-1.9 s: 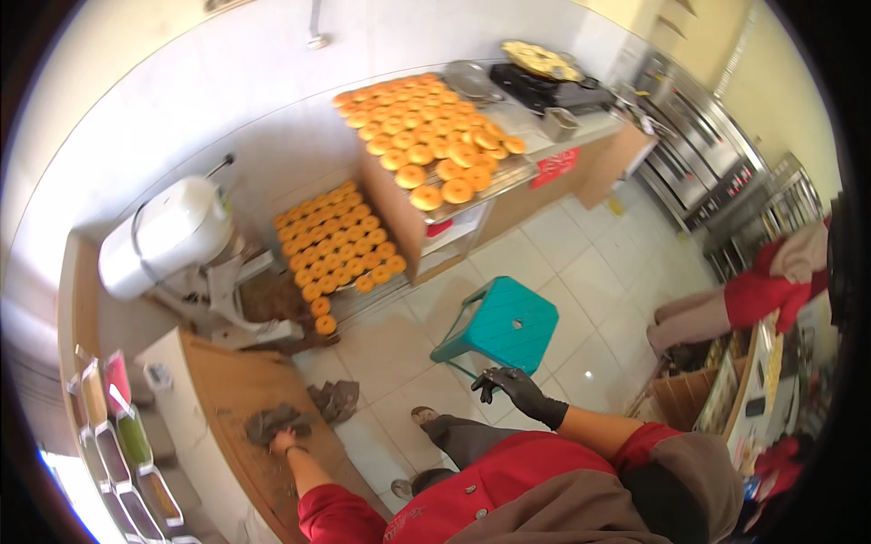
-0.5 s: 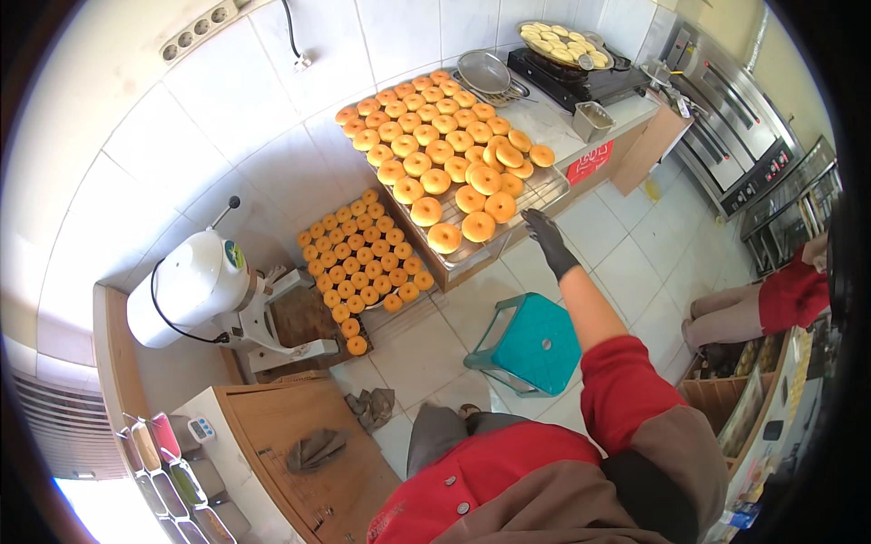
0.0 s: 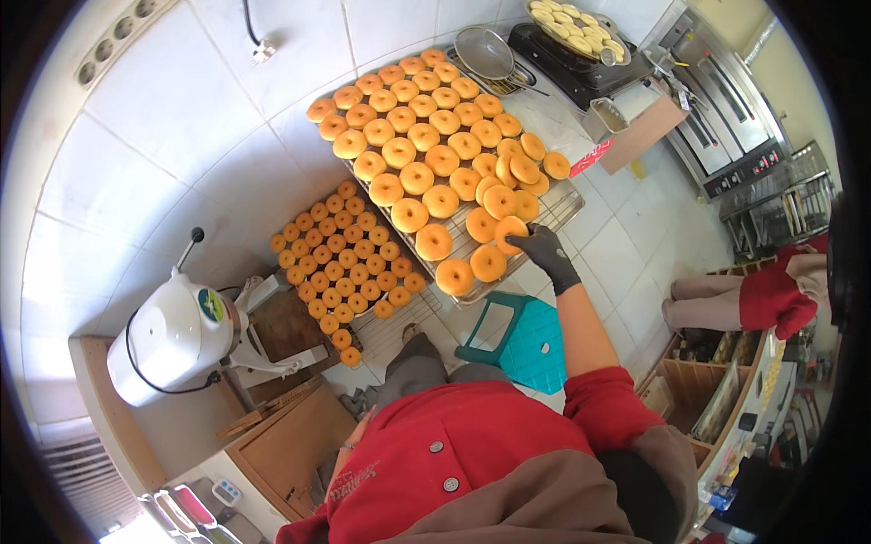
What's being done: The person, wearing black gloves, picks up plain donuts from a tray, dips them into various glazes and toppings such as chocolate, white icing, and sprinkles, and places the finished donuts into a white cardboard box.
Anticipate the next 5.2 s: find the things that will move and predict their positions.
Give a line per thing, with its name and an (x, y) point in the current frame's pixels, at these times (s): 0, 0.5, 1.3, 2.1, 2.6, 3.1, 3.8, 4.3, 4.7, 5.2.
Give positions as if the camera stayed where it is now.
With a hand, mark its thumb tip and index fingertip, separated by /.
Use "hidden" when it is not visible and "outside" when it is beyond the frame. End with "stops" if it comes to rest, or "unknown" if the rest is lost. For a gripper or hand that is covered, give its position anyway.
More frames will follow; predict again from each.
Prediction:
golden fried donut: (482, 224) (482, 224) (482, 224) (462, 231) stops
golden fried donut: (499, 203) (499, 203) (499, 203) (499, 203) (499, 203) (499, 203) (499, 203) (533, 211) (544, 219) (550, 215)
left hand: (379, 403)/(389, 413) (374, 378)/(370, 373) (428, 408)/(430, 369) (434, 418)/(431, 377) (434, 418)/(432, 377) (415, 291)/(388, 271) (446, 294)/(401, 267) (444, 291)/(398, 267) (418, 276)/(380, 262) (418, 246)/(401, 220)
right hand: (505, 239)/(516, 233) (515, 266)/(523, 244) (487, 280)/(489, 255) (471, 245)/(468, 222) (462, 253)/(459, 217) (487, 280)/(485, 236) (509, 248)/(517, 212) (530, 220)/(535, 204) (543, 219)/(547, 205) (542, 254)/(565, 238)

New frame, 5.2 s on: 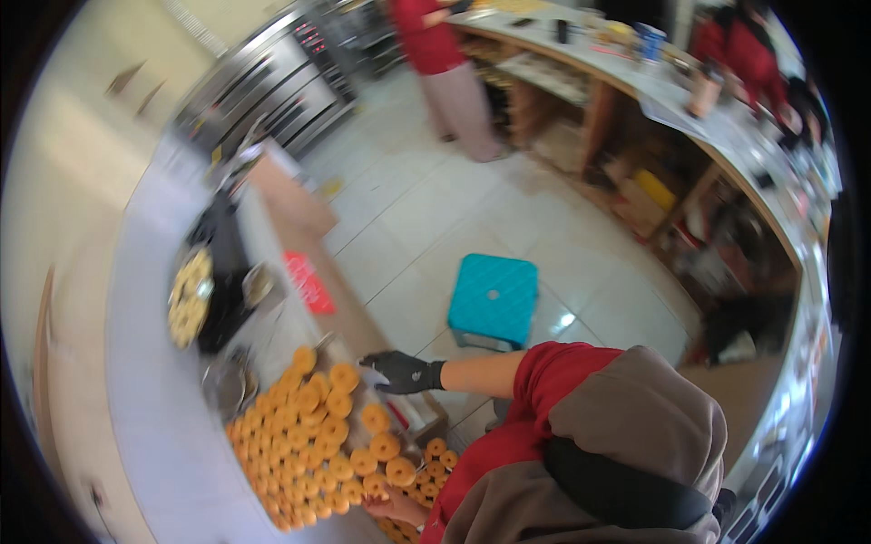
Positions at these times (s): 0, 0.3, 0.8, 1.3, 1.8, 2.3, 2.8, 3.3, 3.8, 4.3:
golden fried donut: (339, 406) (339, 406) (339, 406) (339, 406) (339, 406) (339, 406) (339, 406) (339, 406) (322, 423) (306, 435)
left hand: (380, 487)/(360, 495) (380, 448)/(350, 458) (575, 357)/(549, 349) (610, 356)/(591, 354) (571, 418)/(559, 422) (552, 500)/(554, 502) (575, 471)/(577, 473) (500, 473)/(500, 474) (398, 499)/(399, 501) (428, 490)/(429, 494)
right hand: (380, 388)/(365, 362) (530, 354)/(527, 332) (658, 324)/(654, 310) (663, 314)/(659, 303) (624, 335)/(615, 324) (418, 407)/(399, 388) (349, 428)/(330, 419) (371, 421)/(348, 417) (365, 417)/(330, 410) (360, 374)/(325, 363)

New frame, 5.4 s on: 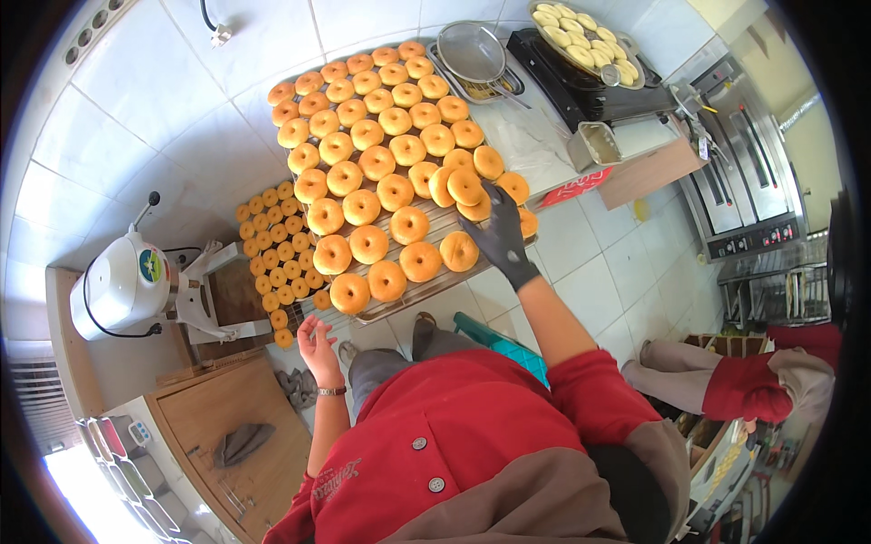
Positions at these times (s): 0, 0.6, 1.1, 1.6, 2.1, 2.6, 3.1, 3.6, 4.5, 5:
golden fried donut: (465, 186) (441, 218) stops
golden fried donut: (475, 205) (474, 203) (491, 234) stops
golden fried donut: (441, 186) (441, 186) (441, 186) (445, 184) (460, 192) (475, 201) stops
left hand: (320, 322)/(314, 315) (313, 330)/(308, 325) (314, 328)/(310, 322) (321, 315)/(316, 307) (313, 329)/(309, 324) (313, 326)/(310, 321) (311, 327)/(308, 321) (311, 326)/(309, 322) (320, 317)/(319, 309) (316, 372)/(310, 367)
right hand: (464, 223)/(481, 193) (464, 203)/(474, 187) (489, 241)/(497, 221) (454, 195)/(439, 171) (442, 232)/(440, 190) (482, 176)/(492, 152) (499, 149)/(502, 145) (508, 195)/(517, 177) (531, 219)/(536, 209) (562, 178)/(565, 178)

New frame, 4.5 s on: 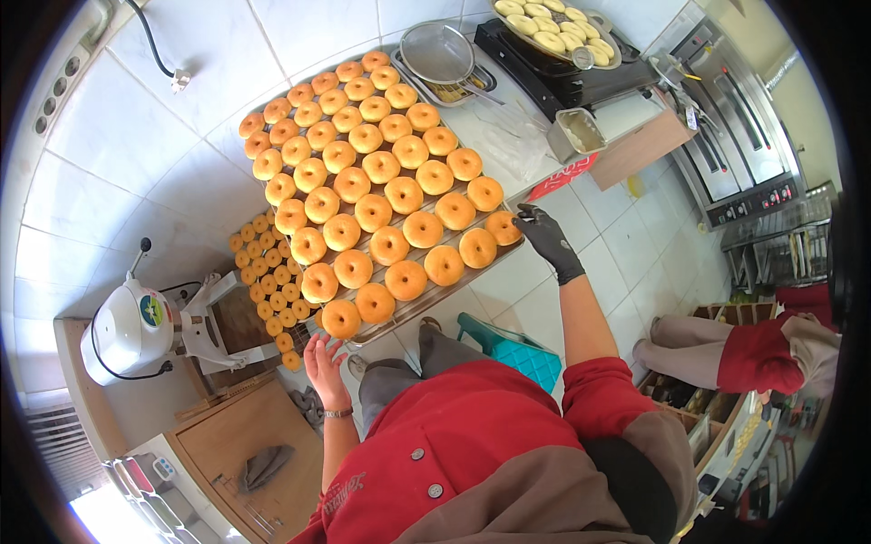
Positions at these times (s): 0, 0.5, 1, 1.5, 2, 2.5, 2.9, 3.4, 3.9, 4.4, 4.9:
wooden stick: hidden hidden hidden hidden (594, 18) (571, 8) (567, 11) (554, 3) (571, 85) hidden hidden
pale half-fried donut: hidden hidden hidden (581, 8) (581, 8) outside (553, 3) (553, 3) (553, 3) hidden hidden
left hand: (317, 343)/(316, 334) (323, 393)/(317, 388) (338, 415)/(336, 413) (326, 380)/(325, 379) (391, 359)/(388, 361) (441, 364)/(438, 369) (447, 366)/(445, 371) (450, 372)/(449, 378) (428, 366)/(433, 381) (446, 406)/(445, 409) (428, 498)/(422, 487)
right hand: (517, 220)/(521, 207) (547, 170)/(550, 169) (539, 155)/(542, 155) (576, 173)/(575, 169) (600, 21)/(605, 22) (585, 11)/(590, 16) (576, 12)/(581, 15) (568, 4)/(574, 8) (604, 108)/(609, 122) (545, 167)/(551, 166) (332, 322)/(328, 296)

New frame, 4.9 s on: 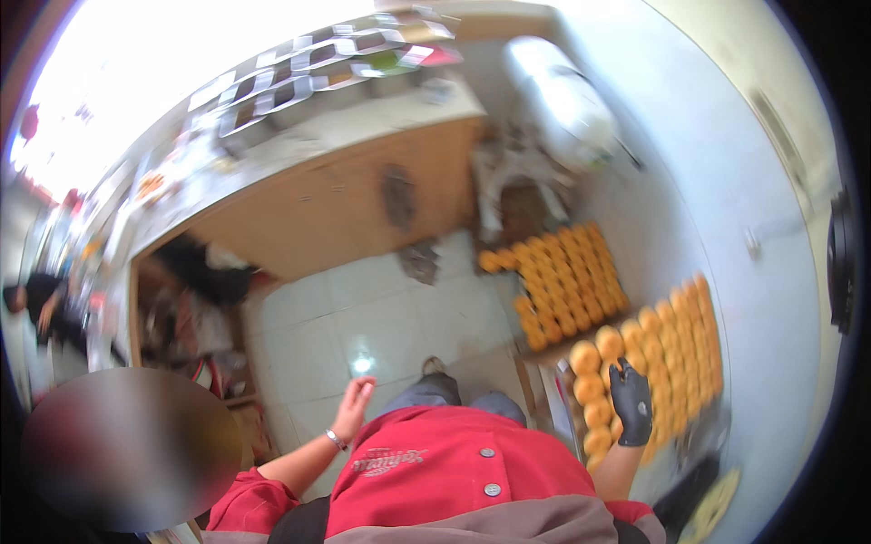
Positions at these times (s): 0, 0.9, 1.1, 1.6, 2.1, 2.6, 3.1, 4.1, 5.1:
white cardboard box: hidden (84, 213) (84, 213) (107, 217) (105, 210) (103, 208) (130, 240) (166, 194) (182, 166)
donut with chocolate sprinkles: hidden (165, 185) (165, 185) (165, 185) (165, 185) (165, 185) (174, 189) (303, 46) (331, 44)
left hand: (368, 386)/(374, 379) (155, 362)/(147, 324) (90, 345)/(74, 301) (91, 239)/(102, 247) (115, 237)/(117, 249) (106, 229)/(112, 232) (113, 250)/(119, 254) (146, 218)/(151, 217) (158, 190)/(163, 192)
right hand: (612, 369)/(617, 362) (255, 195)/(261, 188) (212, 194)/(222, 195) (182, 168)/(187, 163) (174, 160)/(178, 155) (178, 133)/(183, 128) (175, 190)/(178, 181) (308, 37)/(313, 36) (331, 50)/(332, 41)

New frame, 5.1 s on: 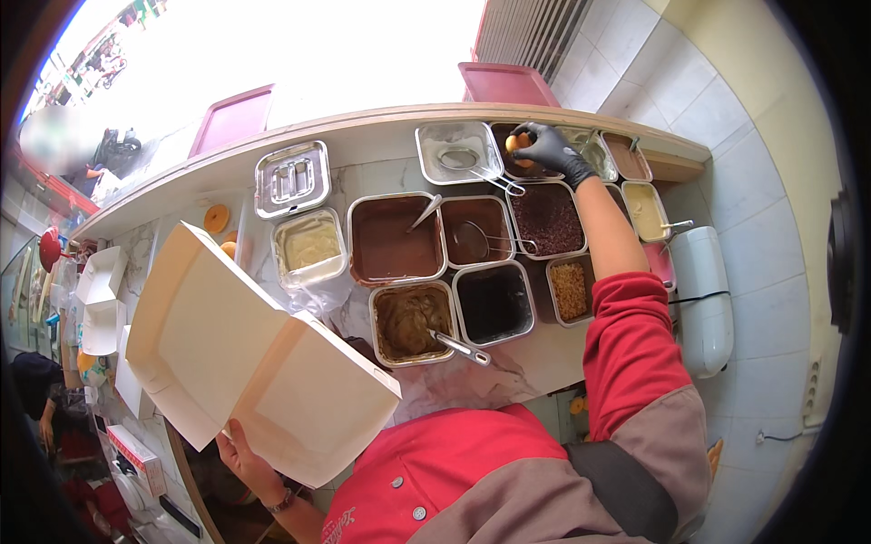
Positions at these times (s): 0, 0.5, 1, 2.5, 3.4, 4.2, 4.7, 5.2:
white cardboard box: (256, 360) (257, 356) (266, 342) (249, 294) (147, 445) (135, 422) (140, 376) (167, 346)
donut with chocolate sprinkles: (520, 148) (539, 130) (549, 207) (285, 348) (181, 460) (162, 440) (168, 401) (197, 378)
plain golden donut: (182, 346) (182, 346) (182, 346) (182, 346) (182, 346) (183, 344) (204, 292) (532, 135)
left hand: (228, 422)/(233, 409) (230, 417)/(235, 406) (232, 402)/(241, 395) (263, 373)/(263, 346) (183, 481)/(179, 468) (161, 459)/(156, 440) (164, 422)/(161, 398) (189, 398)/(189, 374)
right hand: (516, 156)/(515, 134) (546, 119)/(538, 117) (553, 213)/(554, 200) (300, 350)/(298, 330) (212, 245)/(216, 231) (199, 343)/(199, 328) (250, 311)/(224, 274) (524, 136)/(526, 119)

